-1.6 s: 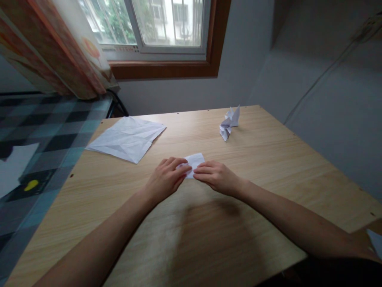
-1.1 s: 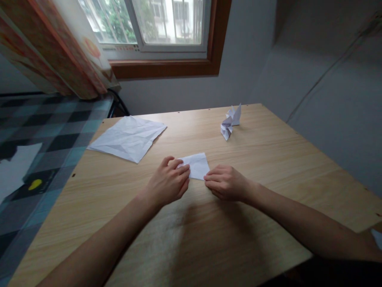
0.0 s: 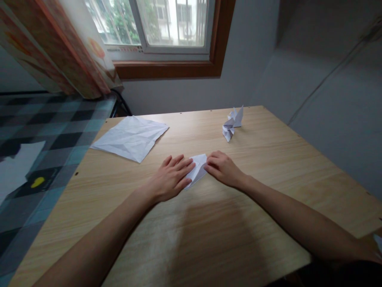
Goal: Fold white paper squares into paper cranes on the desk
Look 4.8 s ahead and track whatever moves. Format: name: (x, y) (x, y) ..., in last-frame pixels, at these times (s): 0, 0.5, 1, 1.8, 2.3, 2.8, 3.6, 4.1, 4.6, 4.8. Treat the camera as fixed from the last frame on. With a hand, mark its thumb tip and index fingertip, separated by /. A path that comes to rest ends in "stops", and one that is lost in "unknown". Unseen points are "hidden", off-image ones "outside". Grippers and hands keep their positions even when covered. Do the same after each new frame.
left hand: (191, 181)/(196, 166) (192, 184)/(196, 165) (193, 185)/(194, 163) (193, 187)/(192, 165) (192, 180)/(189, 171) (187, 174)/(186, 175) (187, 172)/(181, 175) (193, 177)/(186, 181) (187, 178)/(190, 171) (185, 177)/(186, 171)
right hand: (204, 167)/(207, 170) (201, 183)/(196, 183) (204, 176)/(200, 159) (208, 173)/(205, 174) (208, 170)/(207, 170) (213, 170)/(204, 168) (209, 170)/(209, 173) (193, 187)/(190, 176) (202, 179)/(200, 178) (206, 174)/(207, 179)

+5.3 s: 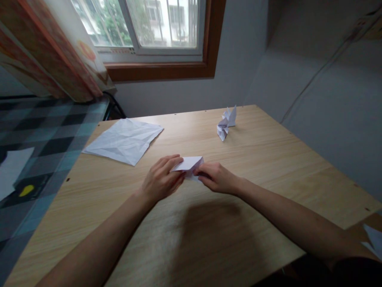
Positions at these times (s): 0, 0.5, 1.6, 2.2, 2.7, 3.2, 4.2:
left hand: (183, 175)/(184, 173) (177, 165)/(175, 149) (186, 174)/(188, 171) (187, 178)/(191, 171) (190, 182)/(191, 173) (190, 181)/(193, 166) (187, 175)/(188, 167)
right hand: (199, 179)/(196, 179) (195, 185)/(189, 187) (192, 187)/(186, 183) (195, 172)/(195, 173) (195, 162)/(194, 157) (196, 177)/(192, 154) (201, 159)/(198, 155)

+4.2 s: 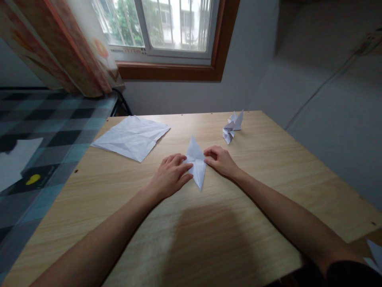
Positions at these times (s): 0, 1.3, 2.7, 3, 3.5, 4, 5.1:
partly folded white paper crane: (196, 163) (197, 170) (193, 170) (193, 171) (193, 164) (192, 171) (195, 172)
left hand: (191, 175)/(193, 167) (190, 174)/(191, 169) (185, 168)/(185, 168) (188, 172)/(184, 169) (183, 165)/(180, 150) (180, 163)/(186, 162) (186, 170)/(185, 161)
right hand: (205, 160)/(203, 156) (201, 219)/(196, 187) (197, 163)/(194, 155) (198, 169)/(197, 163) (196, 161)/(196, 156) (201, 159)/(197, 161) (203, 167)/(201, 155)

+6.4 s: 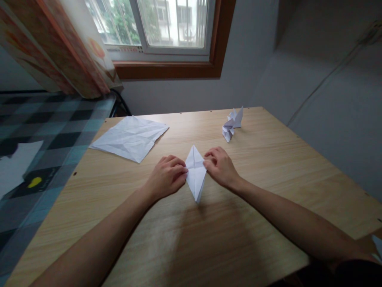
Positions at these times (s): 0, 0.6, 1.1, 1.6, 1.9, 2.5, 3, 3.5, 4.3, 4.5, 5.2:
left hand: (186, 175)/(188, 175) (189, 180)/(193, 175) (190, 183)/(192, 172) (185, 174)/(190, 175) (191, 180)/(186, 180) (185, 178)/(192, 179) (189, 177)/(190, 179) (188, 175)/(189, 170) (190, 175)/(188, 175) (190, 175)/(189, 176) (190, 176)/(191, 160)
right hand: (206, 162)/(203, 159) (192, 196)/(195, 165) (196, 197)/(199, 178) (195, 184)/(195, 187) (196, 179)/(198, 182) (199, 180)/(197, 181) (202, 172)/(197, 173) (198, 165)/(192, 165) (200, 174)/(198, 175) (201, 168)/(198, 170) (197, 173)/(192, 172)

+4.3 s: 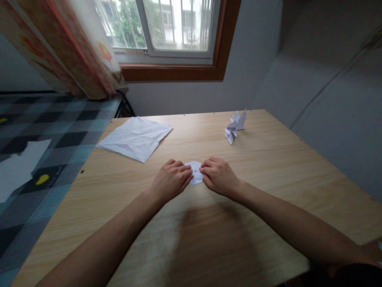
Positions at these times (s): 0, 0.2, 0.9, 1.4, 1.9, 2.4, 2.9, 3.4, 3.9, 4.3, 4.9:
partly folded white paper crane: (196, 172) (196, 172) (196, 174) (192, 165) (195, 168) stops
left hand: (193, 176)/(191, 176) (194, 176)/(192, 176) (194, 177)/(195, 161) (189, 170)/(190, 168) (194, 178)/(189, 180) (191, 174)/(193, 173) (193, 180)/(189, 180) (193, 172)/(190, 167) (193, 172)/(192, 164) (194, 172)/(191, 172) (195, 176)/(193, 168)
right hand: (203, 175)/(201, 176) (204, 168)/(201, 171) (201, 173)/(195, 173) (196, 170)/(195, 173) (197, 178)/(202, 180) (198, 172)/(198, 172) (205, 175)/(206, 179) (199, 165)/(195, 159) (199, 164)/(194, 165) (201, 172)/(201, 174) (198, 168)/(193, 164)

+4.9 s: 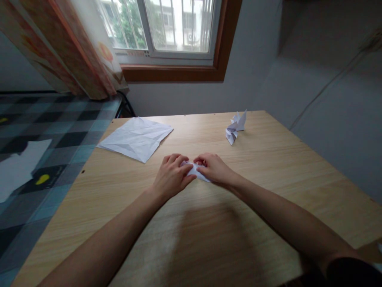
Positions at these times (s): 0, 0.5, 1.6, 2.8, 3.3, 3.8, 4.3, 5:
partly folded white paper crane: (195, 170) (194, 162) (191, 166) (189, 158) (185, 159) (185, 161) (187, 162) (192, 168)
left hand: (195, 176)/(193, 169) (190, 161)/(172, 139) (191, 162)/(187, 163) (193, 164)/(191, 174) (191, 166)/(190, 172) (192, 167)/(193, 166) (195, 164)/(194, 169) (192, 163)/(182, 159)
right hand: (199, 168)/(194, 164) (193, 162)/(196, 161) (191, 167)/(196, 164) (197, 164)/(193, 166) (194, 171)/(190, 171) (196, 168)/(188, 160) (194, 162)/(195, 158) (195, 163)/(200, 156)

